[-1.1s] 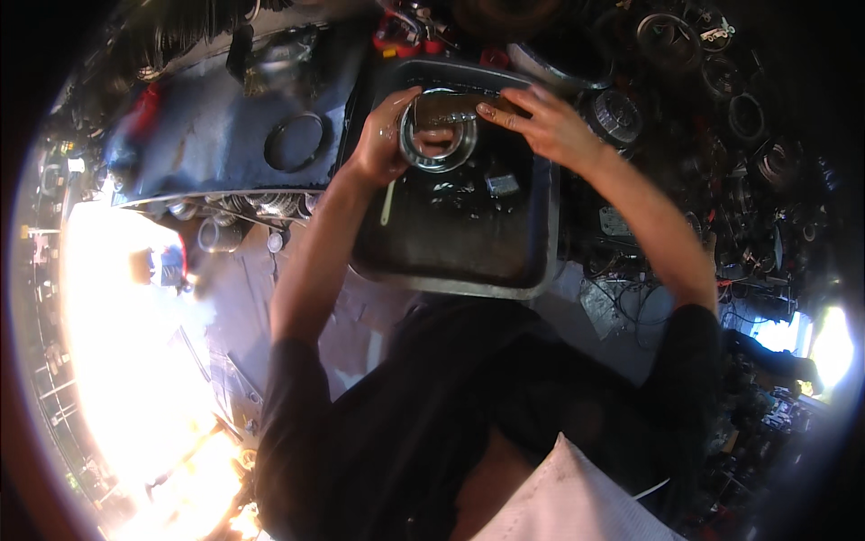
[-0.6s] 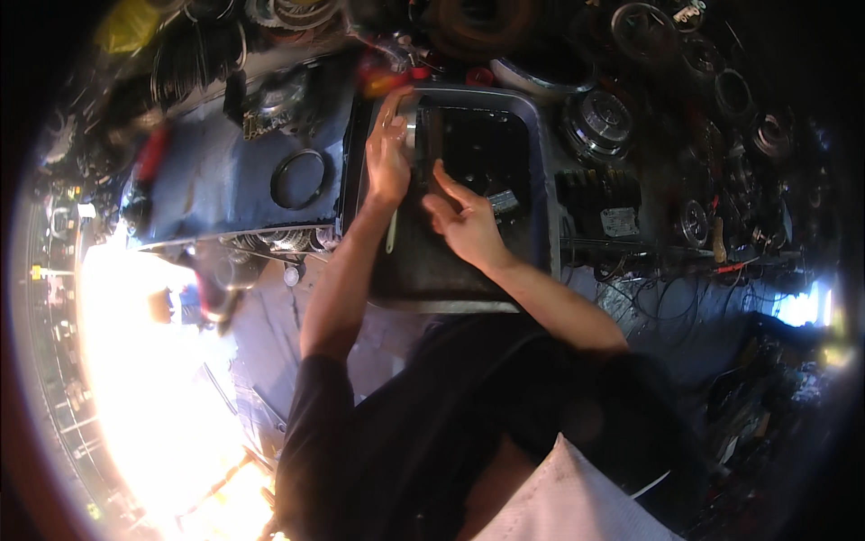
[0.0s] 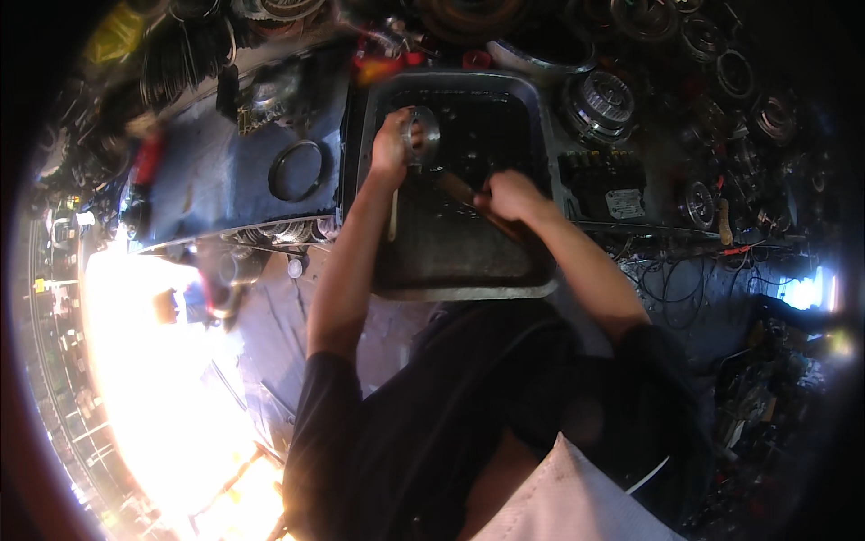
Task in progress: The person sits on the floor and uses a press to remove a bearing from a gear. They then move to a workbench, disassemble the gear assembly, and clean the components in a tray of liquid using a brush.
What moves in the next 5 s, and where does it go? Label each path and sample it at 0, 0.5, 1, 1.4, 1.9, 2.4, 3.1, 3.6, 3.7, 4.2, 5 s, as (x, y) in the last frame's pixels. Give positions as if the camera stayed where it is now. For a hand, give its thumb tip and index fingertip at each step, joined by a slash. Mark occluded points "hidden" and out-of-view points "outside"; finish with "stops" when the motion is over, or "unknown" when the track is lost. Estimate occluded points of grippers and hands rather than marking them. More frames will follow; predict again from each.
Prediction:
round steel bearing: (419, 137) (417, 136) (435, 141) (446, 150) (431, 133) (445, 140) (433, 150) (433, 149) (431, 145) (422, 128) (436, 126)
long wooden-handled wire brush: (480, 206) (487, 201) (487, 201) (487, 201) (487, 201) (487, 201) (487, 201) (487, 201) (487, 201) (488, 169) (456, 144)
paintbrush with metal ferrule: (495, 159) (489, 141) (492, 121) (473, 120) (491, 154) (478, 151) (493, 101) hidden hidden hidden hidden
left hand: (402, 109)/(415, 109) (385, 112)/(430, 110) (403, 113)/(439, 119) (416, 114)/(447, 120) (406, 107)/(424, 96) (424, 112)/(437, 123) (406, 128)/(431, 122) (409, 126)/(432, 129) (409, 122)/(433, 125) (392, 112)/(417, 108) (418, 106)/(445, 105)
right hand: (479, 200)/(481, 185) (496, 139)/(498, 124) (488, 132)/(482, 116) (468, 126)/(464, 110) (486, 147)/(487, 140) (479, 166)/(482, 141) (491, 100)/(502, 98) (440, 119)/(432, 119) (463, 145)/(455, 133) (494, 188)/(489, 161) (454, 164)/(445, 134)

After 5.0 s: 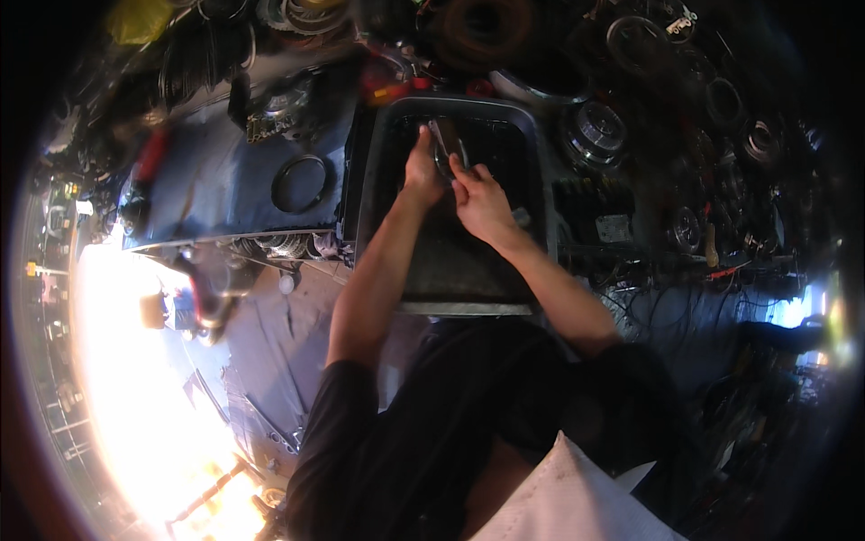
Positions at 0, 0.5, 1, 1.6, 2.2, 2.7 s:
round steel bearing: (438, 149) (436, 147) (429, 150) (417, 149) (441, 150) (446, 161)
long wooden-handled wire brush: (459, 165) (478, 188) (496, 206) (459, 165) (493, 173) (474, 171)
left hand: (423, 128)/(448, 130) (403, 133)/(435, 131) (391, 129)/(426, 124) (394, 135)/(415, 127) (431, 140)/(441, 132) (449, 171)/(447, 151)
right hand: (455, 185)/(449, 156) (476, 209)/(473, 181) (499, 223)/(492, 201) (465, 196)/(459, 166) (490, 192)/(489, 171) (476, 198)/(472, 170)

